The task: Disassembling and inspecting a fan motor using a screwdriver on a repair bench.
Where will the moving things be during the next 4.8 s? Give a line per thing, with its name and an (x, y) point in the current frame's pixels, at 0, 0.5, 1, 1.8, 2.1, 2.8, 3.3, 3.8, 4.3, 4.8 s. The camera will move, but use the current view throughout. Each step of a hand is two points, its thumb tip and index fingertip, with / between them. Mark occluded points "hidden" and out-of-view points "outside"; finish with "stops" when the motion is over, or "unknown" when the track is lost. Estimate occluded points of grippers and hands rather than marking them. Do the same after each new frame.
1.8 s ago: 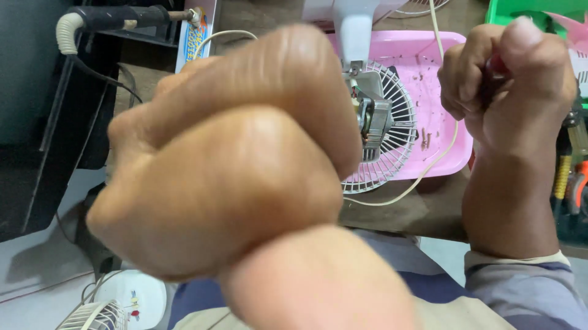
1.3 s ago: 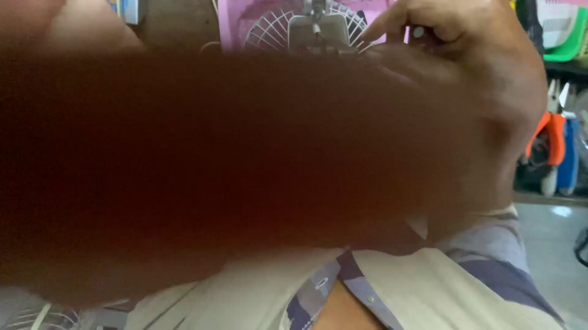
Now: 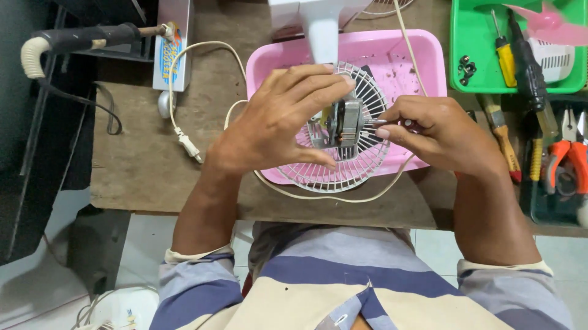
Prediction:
metal fan motor with yellow coil: (338, 124) (338, 122) (338, 123) (335, 106) (333, 95) (339, 100) (325, 90) (325, 85) (323, 88) (324, 92)
clear tester screwdriver with red cap: (411, 125) (413, 119) (415, 119) (416, 112) (406, 98) (456, 71) (495, 49) (408, 88) (415, 84) (409, 91)
left hand: (338, 170)/(349, 88) (347, 153)/(348, 96) (344, 144)/(348, 93) (346, 139)/(345, 75) (334, 128)/(336, 60) (336, 137)/(340, 75) (319, 122)/(325, 61) (312, 114)/(315, 51) (312, 114)/(315, 51) (316, 121)/(320, 58)
right hand: (379, 134)/(379, 128) (378, 119)/(382, 124) (382, 116)/(381, 123) (377, 103)/(377, 102) (364, 95)/(369, 95) (514, 14)/(492, 37) (482, 23)/(467, 20) (377, 97)/(379, 83) (387, 90)/(384, 85) (382, 97)/(379, 92)

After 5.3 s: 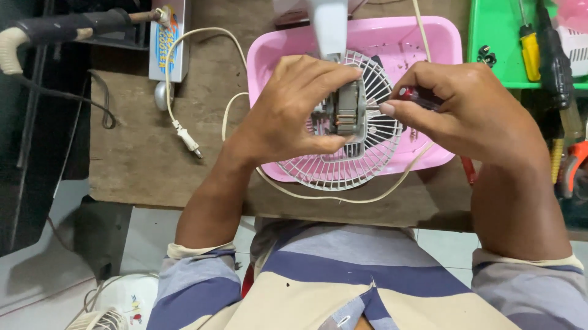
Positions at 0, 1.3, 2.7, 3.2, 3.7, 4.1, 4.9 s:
metal fan motor with yellow coil: (342, 108) (340, 117) (359, 112) (358, 111) (351, 117) (349, 109) (349, 109)
clear tester screwdriver with red cap: (415, 95) (402, 113) hidden (554, 21) (518, 42) stops
left hand: (355, 139)/(357, 74) (361, 152)/(354, 87) (358, 151)/(359, 85) (358, 151)/(360, 85) (351, 164)/(356, 83) (303, 149)/(257, 78) (303, 112)/(267, 69)
right hand: (387, 108)/(403, 109) (393, 118)/(395, 119) unknown

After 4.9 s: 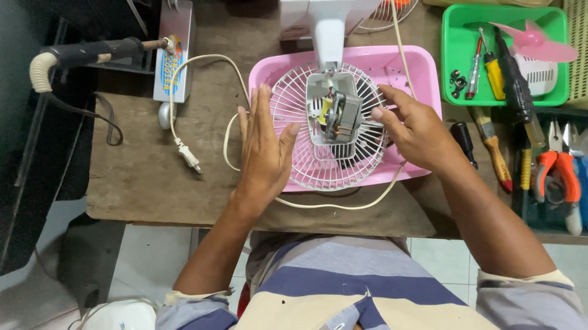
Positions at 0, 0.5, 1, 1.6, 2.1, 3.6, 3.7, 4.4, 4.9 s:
pink plastic tray: (345, 118) (344, 119) (343, 119) (328, 126) stops
left hand: (298, 126)/(265, 89) (283, 127)/(253, 90) (305, 199)/(267, 121) (301, 188)/(261, 121) (301, 187)/(264, 123) (281, 159)/(259, 125) stops
right hand: (376, 113)/(378, 90) (373, 110)/(378, 88) (430, 105)/(440, 81) (418, 111)/(420, 82) (402, 97)/(403, 84) (386, 83)/(400, 94) (390, 90)/(401, 101) (400, 107)/(412, 119) (394, 102)/(405, 108)

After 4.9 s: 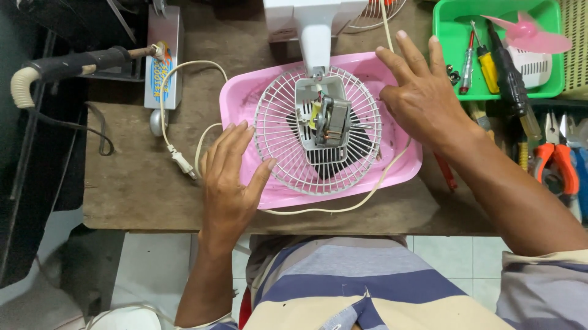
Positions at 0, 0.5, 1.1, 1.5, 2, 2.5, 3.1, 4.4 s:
left hand: (272, 161)/(253, 130) (268, 160)/(251, 131) (290, 119)/(286, 121) (327, 124)/(295, 143) (337, 83)/(312, 98) (326, 159)/(341, 88) (344, 157)/(326, 100) (344, 152)/(325, 101)
right hand: (387, 100)/(398, 106) (392, 82)/(401, 80) (399, 90)/(393, 90) (404, 75)/(404, 73) (398, 66)/(432, 77) (381, 124)/(378, 119) (370, 123)/(375, 121) (370, 128)/(378, 120)

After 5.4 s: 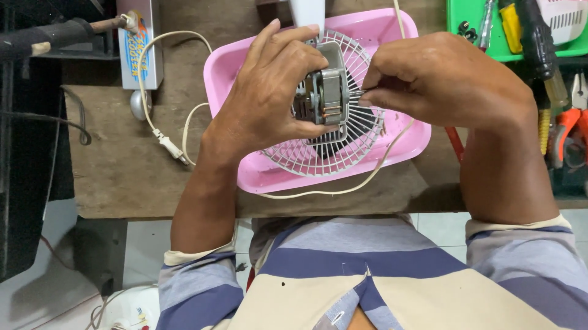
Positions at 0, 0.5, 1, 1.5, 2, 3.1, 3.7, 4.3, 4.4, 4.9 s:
metal fan motor with yellow coil: (322, 96) (322, 96) (320, 95) (313, 89) (311, 83) (312, 84) stops
left hand: (333, 125)/(320, 69) (333, 126)/(320, 69) (333, 125)/(321, 65) (320, 124)/(317, 58) (310, 119)/(315, 50) (308, 122)/(315, 51) (310, 121)/(316, 52) stops
right hand: (368, 98)/(380, 93) (368, 98)/(375, 93) (365, 95)/(376, 94) (342, 94)/(358, 93) (330, 92)/(341, 86) (328, 86)/(341, 86) (330, 86)/(352, 92) (331, 87)/(358, 94) (330, 88)/(353, 92) (333, 87)/(347, 89)

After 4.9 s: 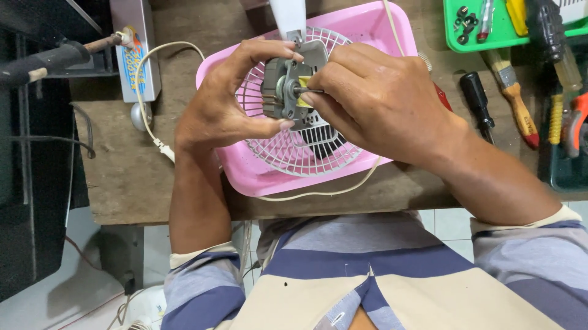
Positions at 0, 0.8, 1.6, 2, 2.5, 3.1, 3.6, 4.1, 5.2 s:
metal fan motor with yellow coil: (285, 90) (298, 91) stops
black-handled screwdriver: (479, 107) (479, 107) (479, 107) (518, 56) (413, 55) (398, 68) (399, 76) (399, 76) (398, 69)
left hand: (291, 124)/(290, 54) (303, 128)/(305, 55) (306, 130)/(295, 45) (300, 136)/(291, 51) (302, 131)/(293, 54) stops
right hand: (306, 87)/(322, 88) (454, 31)/(459, 35) (479, 105)/(499, 55) (533, 58)/(575, 62) (450, 61)/(510, 39) (437, 74)/(482, 57) (436, 87)/(479, 72) (435, 84)/(476, 68) (426, 79)/(433, 49)

